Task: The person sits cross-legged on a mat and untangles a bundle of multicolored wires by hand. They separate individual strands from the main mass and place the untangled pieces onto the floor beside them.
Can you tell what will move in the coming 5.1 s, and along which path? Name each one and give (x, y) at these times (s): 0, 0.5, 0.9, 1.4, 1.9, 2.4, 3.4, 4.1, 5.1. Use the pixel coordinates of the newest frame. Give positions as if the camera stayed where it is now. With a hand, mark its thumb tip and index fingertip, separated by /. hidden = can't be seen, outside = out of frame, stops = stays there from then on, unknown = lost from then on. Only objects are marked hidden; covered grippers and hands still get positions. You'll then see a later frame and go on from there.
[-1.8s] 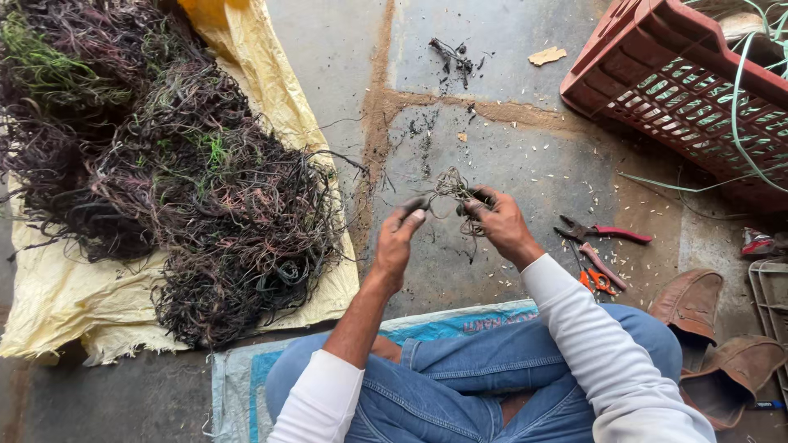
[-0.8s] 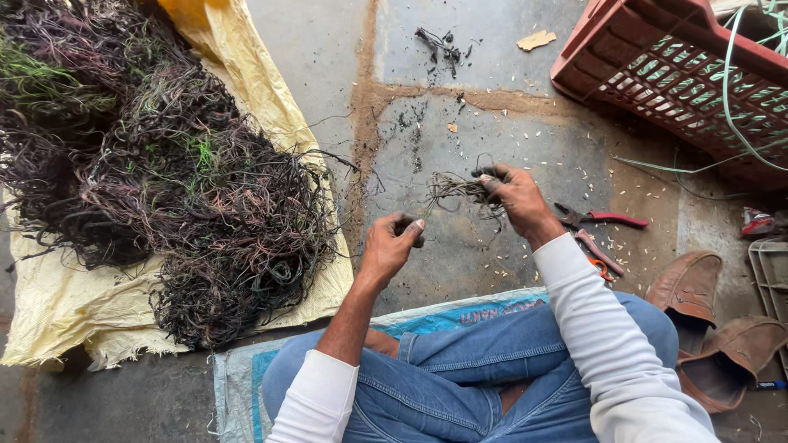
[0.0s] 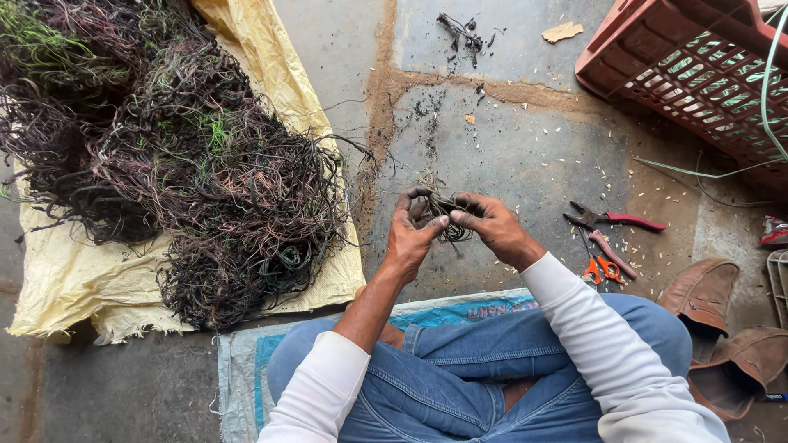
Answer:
small tangle of thin wires: (441, 209) (433, 210) (435, 211) (436, 217) (435, 210) (421, 198) (422, 195) (431, 195) (429, 196)
left hand: (446, 220)/(430, 192) (442, 220)/(433, 194) (440, 219)/(437, 198) (437, 204)/(438, 207) (424, 199)/(427, 203) (410, 192)/(402, 185) (435, 209)/(436, 199) (456, 219)/(449, 210) (450, 217)/(445, 210)
right hand: (453, 215)/(443, 208) (454, 203)/(461, 188) (448, 209)/(456, 200) (446, 213)/(451, 208) (496, 173)/(494, 161) (463, 244)/(456, 211) (467, 206)/(462, 205) (464, 206)/(467, 207) (458, 213)/(460, 202)

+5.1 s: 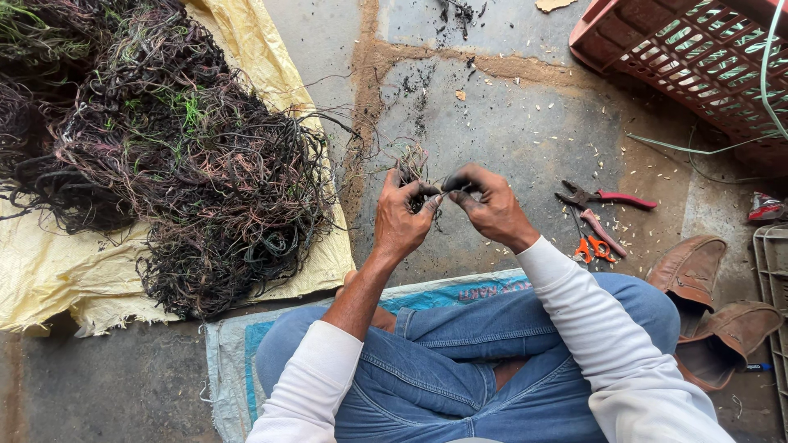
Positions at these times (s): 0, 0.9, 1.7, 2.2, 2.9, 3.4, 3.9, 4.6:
left hand: (438, 200)/(433, 193) (428, 191)/(422, 189) (428, 190)/(427, 187) (429, 192)/(431, 189) (429, 193)/(428, 191) (402, 175)/(403, 174) stops
right hand: (447, 196)/(449, 184) (453, 195)/(476, 142) (451, 195)/(464, 156) (445, 204)/(451, 156) (465, 171)/(452, 167) (450, 201)/(453, 184) (444, 199)/(447, 193) (445, 202)/(447, 177)

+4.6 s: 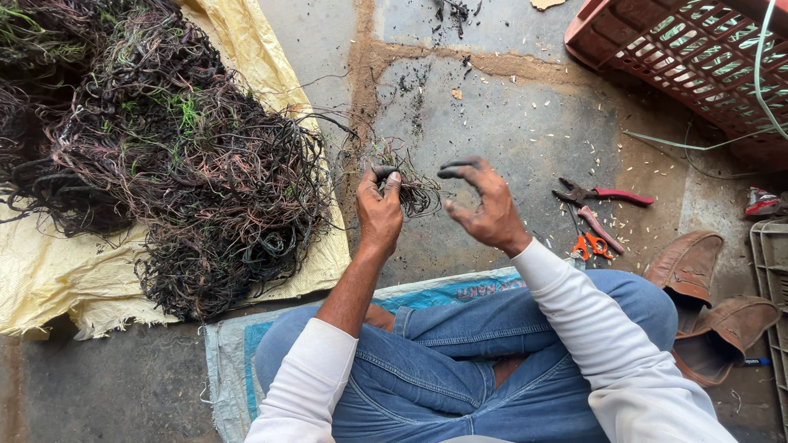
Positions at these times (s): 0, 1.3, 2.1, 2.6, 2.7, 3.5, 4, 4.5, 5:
small tangle of thin wires: (404, 182) (419, 194) (406, 184) (430, 185) (451, 170) (417, 201) (424, 208) (425, 193) (418, 196)
left hand: (397, 175)/(398, 175) (420, 185)/(415, 185) (403, 183)/(382, 163) (426, 193)/(418, 182) (421, 190)/(408, 182) (419, 194)/(430, 181) (433, 229)/(434, 223) (419, 212)/(416, 195) (407, 201)/(413, 189)
right hand: (443, 201)/(444, 175) (438, 194)/(439, 187) (461, 171)/(448, 178) (445, 193)/(441, 179) (463, 177)/(457, 165) (465, 181)/(458, 169) (460, 166)/(428, 167) (453, 172)/(456, 155) (459, 167)/(456, 155)

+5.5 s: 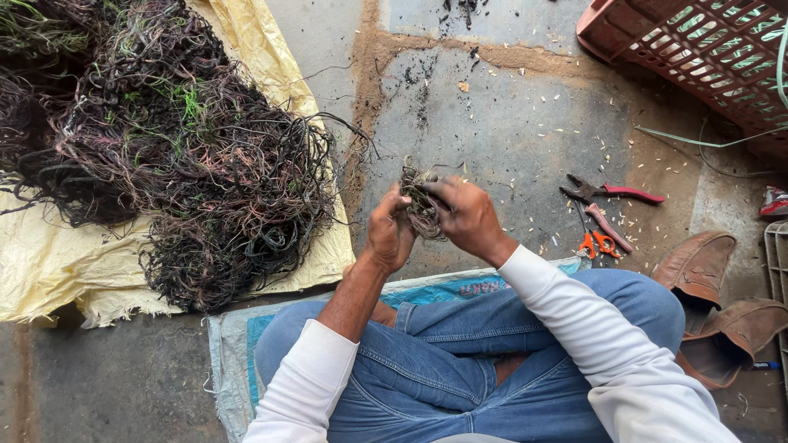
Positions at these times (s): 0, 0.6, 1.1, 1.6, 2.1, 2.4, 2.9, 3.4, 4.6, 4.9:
small tangle of thin wires: (422, 201) (408, 188) (421, 190) (411, 190) (424, 182) hidden hidden hidden hidden hidden
looped black wire bundle: hidden hidden hidden (297, 143) (306, 35) (369, 45) (433, 142) (422, 158) (432, 162) (444, 166)
left hand: (410, 195)/(421, 183) (415, 192)/(413, 168) (404, 204)/(417, 176) (408, 201)/(403, 166) (413, 199)/(409, 166) (423, 195)/(386, 157) (389, 176)/(366, 152) (379, 177)/(382, 154) (392, 184)/(397, 172) (406, 190)/(408, 172)
right hand: (430, 201)/(425, 185) (470, 232)/(461, 198) (416, 154)/(411, 157) (300, 163)/(298, 126) outside outside (502, 137)/(496, 123) (481, 172)/(475, 150) (483, 187)/(476, 140) (454, 190)/(451, 170)

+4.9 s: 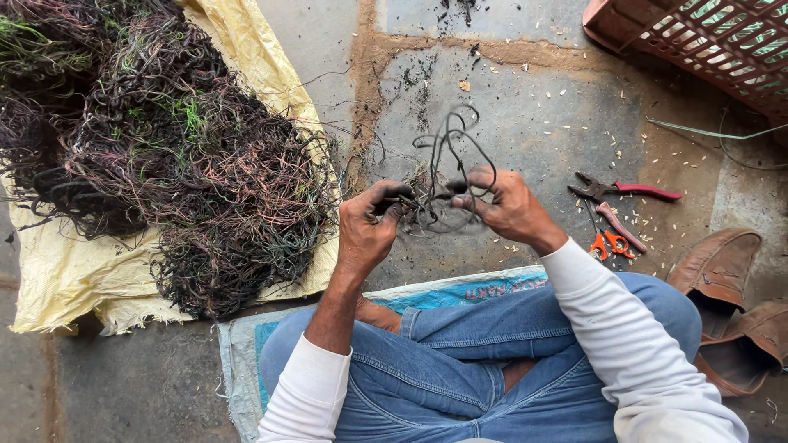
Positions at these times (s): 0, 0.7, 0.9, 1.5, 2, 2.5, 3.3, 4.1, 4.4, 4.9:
small tangle of thin wires: hidden hidden hidden hidden (398, 176) (402, 175) (371, 202) (380, 197) hidden hidden
looped black wire bundle: (443, 178) (443, 182) (445, 183) (422, 157) (439, 171) (454, 169) (448, 173) (425, 174) (413, 172) (418, 173)
left hand: (405, 204)/(407, 186) (406, 197)/(406, 196) (405, 198)/(407, 193) (400, 197)/(403, 193) (422, 211)/(422, 200) (424, 205)/(421, 193) (433, 209)/(426, 197) (429, 209)/(424, 203) (420, 205)/(418, 204) (407, 195)/(410, 201)
right hand: (454, 203)/(451, 181) (465, 185)/(466, 187) (467, 184)/(461, 187) (506, 164)/(521, 151) (446, 196)/(444, 185) (470, 176)/(470, 173) (473, 178)/(474, 174) (436, 204)/(452, 176) (440, 201)/(449, 190) (446, 193)/(450, 186)

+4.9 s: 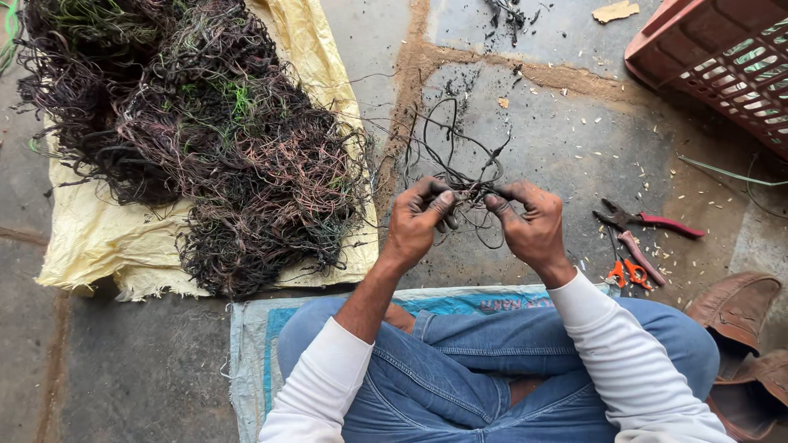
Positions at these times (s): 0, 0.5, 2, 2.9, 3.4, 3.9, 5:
left hand: (450, 194)/(451, 201) (451, 202)/(448, 195) (460, 210)/(455, 205) (453, 208)/(450, 204) (452, 206)/(452, 208) (444, 198)/(446, 201) (446, 196)/(445, 180)
right hand: (488, 198)/(492, 192) (487, 198)/(487, 189) (494, 191)/(495, 189) (471, 211)/(472, 194) (472, 210)/(470, 198) (508, 176)/(521, 170) (477, 204)/(478, 192)

